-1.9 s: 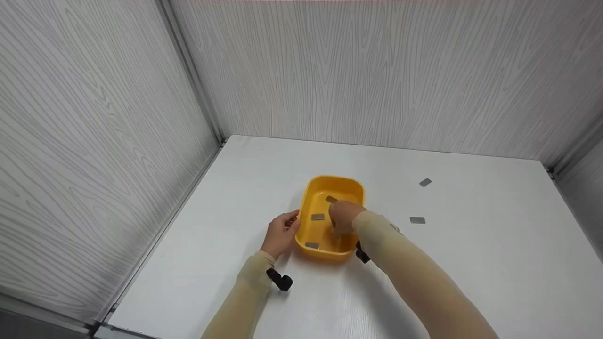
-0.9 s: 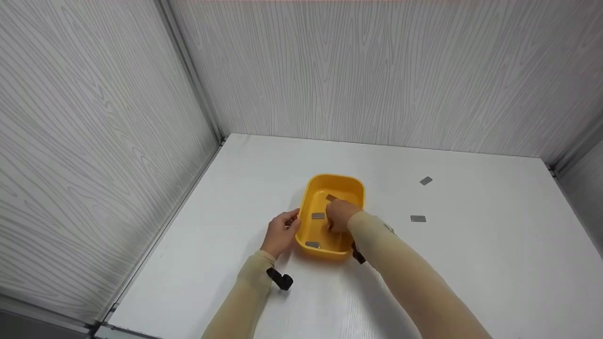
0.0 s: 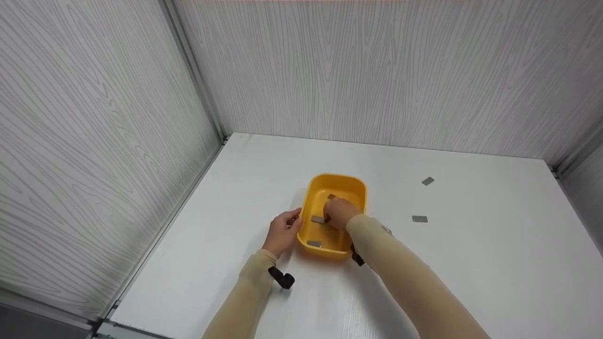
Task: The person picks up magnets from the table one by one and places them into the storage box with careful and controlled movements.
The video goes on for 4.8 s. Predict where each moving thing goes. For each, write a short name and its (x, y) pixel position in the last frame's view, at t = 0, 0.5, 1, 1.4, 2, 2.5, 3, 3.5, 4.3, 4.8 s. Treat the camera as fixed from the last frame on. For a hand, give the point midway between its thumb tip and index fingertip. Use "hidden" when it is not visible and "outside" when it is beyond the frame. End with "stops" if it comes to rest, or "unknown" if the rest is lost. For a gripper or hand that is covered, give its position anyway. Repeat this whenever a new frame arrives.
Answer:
yellow plastic storage box: (332, 216) (332, 216) (332, 216) (332, 216) (332, 216) (343, 215) (364, 219) stops
left hand: (298, 208) (298, 208) (298, 208) (297, 210) (304, 221) (317, 222) (336, 224) (338, 225) (334, 218) (331, 214)
right hand: (322, 217) (329, 201) (367, 199) (371, 227) (357, 226) (370, 228) (391, 232) (394, 233) (425, 235) (425, 255)

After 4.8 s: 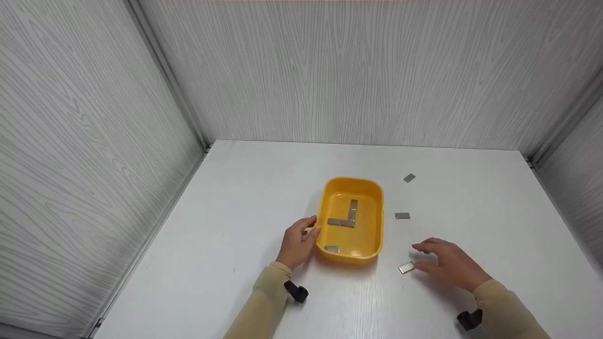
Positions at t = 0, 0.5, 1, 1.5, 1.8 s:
right hand: (408, 251) (403, 262) stops

